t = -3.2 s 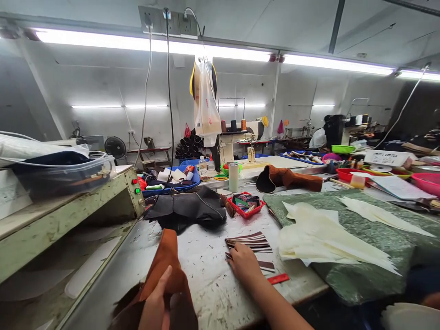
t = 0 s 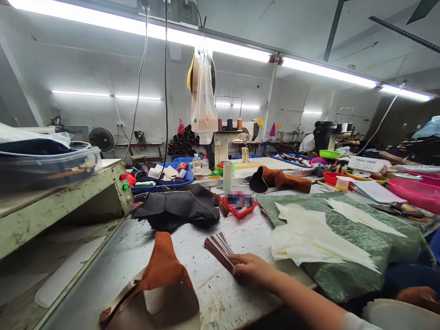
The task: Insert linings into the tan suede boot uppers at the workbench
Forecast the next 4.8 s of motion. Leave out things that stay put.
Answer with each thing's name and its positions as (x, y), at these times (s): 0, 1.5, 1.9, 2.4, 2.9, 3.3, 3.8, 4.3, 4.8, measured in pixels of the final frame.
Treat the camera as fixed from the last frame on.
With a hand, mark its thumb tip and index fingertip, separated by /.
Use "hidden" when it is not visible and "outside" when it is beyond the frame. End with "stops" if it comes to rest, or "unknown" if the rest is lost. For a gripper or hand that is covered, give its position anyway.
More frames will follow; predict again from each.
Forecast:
tan suede boot upper: (159, 284) outside outside outside outside outside outside outside outside
stack of brown strips: (221, 251) (245, 268) stops
right hand: (242, 273)/(234, 276) outside outside outside outside outside outside outside outside

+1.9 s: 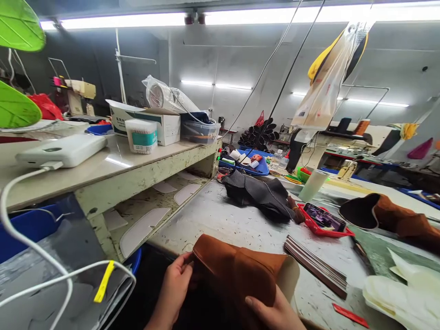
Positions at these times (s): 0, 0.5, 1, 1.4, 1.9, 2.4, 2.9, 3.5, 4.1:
tan suede boot upper: (242, 273) (242, 276) (245, 276) (245, 272) (245, 272) (244, 268) (244, 268) (244, 265) (240, 265)
single brown strip: (199, 268) (200, 272) (208, 273) (215, 268) (226, 275) (227, 271) (230, 268) (232, 267) (224, 265)
left hand: (198, 260)/(196, 252) (194, 259)/(197, 252) (204, 246)/(204, 251) (211, 247)/(213, 247) (227, 254)/(229, 251) (243, 266)/(242, 265) (246, 266)/(244, 267) (256, 270)/(256, 273) (250, 271)/(251, 270)
right hand: (248, 295)/(242, 273) (245, 296)/(243, 276) (254, 290)/(245, 273) (254, 284)/(248, 266) (259, 282)/(248, 261) (262, 288)/(247, 259) (270, 289)/(250, 250) (265, 282)/(249, 251) (258, 282)/(243, 270)

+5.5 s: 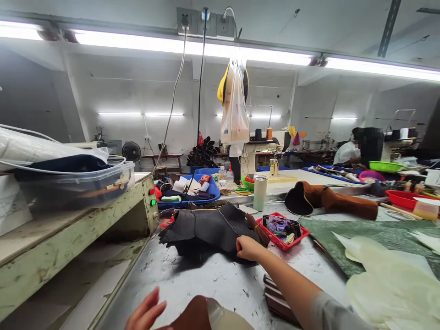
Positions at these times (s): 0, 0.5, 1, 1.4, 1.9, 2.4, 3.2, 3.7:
right hand: (235, 252)/(237, 251) (240, 256)/(233, 250) (250, 256)/(246, 257) (253, 251)/(249, 249) (269, 266)/(264, 268) (264, 263)/(257, 263) unknown

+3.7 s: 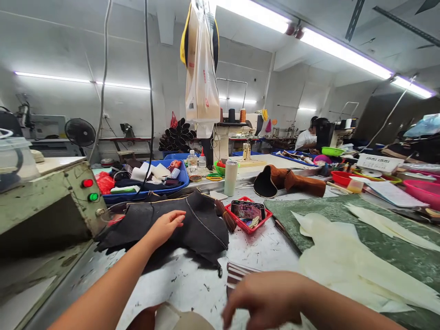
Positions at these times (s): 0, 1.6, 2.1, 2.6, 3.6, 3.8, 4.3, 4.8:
black boot lining: (165, 227) (122, 254) (178, 270) hidden hidden hidden hidden hidden
right hand: (241, 328)/(232, 329) (132, 276)/(135, 271) unknown

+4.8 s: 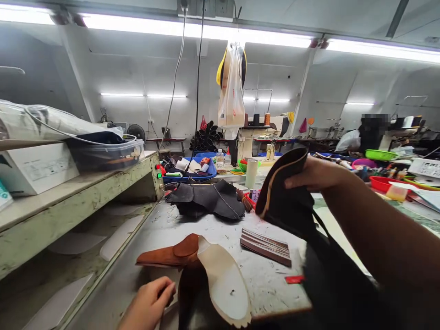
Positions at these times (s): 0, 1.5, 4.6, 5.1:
tan suede boot upper: (196, 270) (198, 290) hidden (198, 289)
black boot lining: (309, 234) outside (266, 294) (239, 273)
left hand: (177, 279)/(170, 300) outside unknown
right hand: (284, 191)/(273, 183) (289, 319)/(255, 300) (231, 285)/(224, 268) (211, 265)/(207, 256)

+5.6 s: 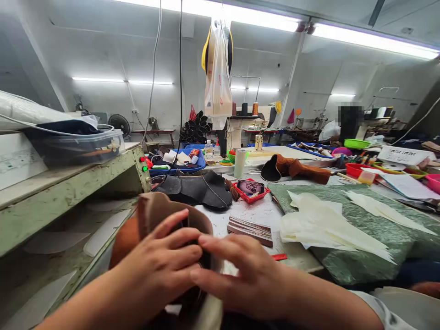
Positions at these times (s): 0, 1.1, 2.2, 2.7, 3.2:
tan suede boot upper: (162, 252) outside (162, 326) (162, 320) (162, 316)
black boot lining: (182, 237) (158, 286) (151, 265) (151, 261) (151, 260)
left hand: (196, 272)/(194, 281) (151, 310)/(132, 295) (142, 308)/(146, 293) (145, 293)/(151, 281) (149, 297)/(154, 277)
right hand: (213, 287)/(210, 276) (184, 328)/outside (168, 290)/(182, 289) (168, 289)/(180, 287) (169, 285)/(181, 284)

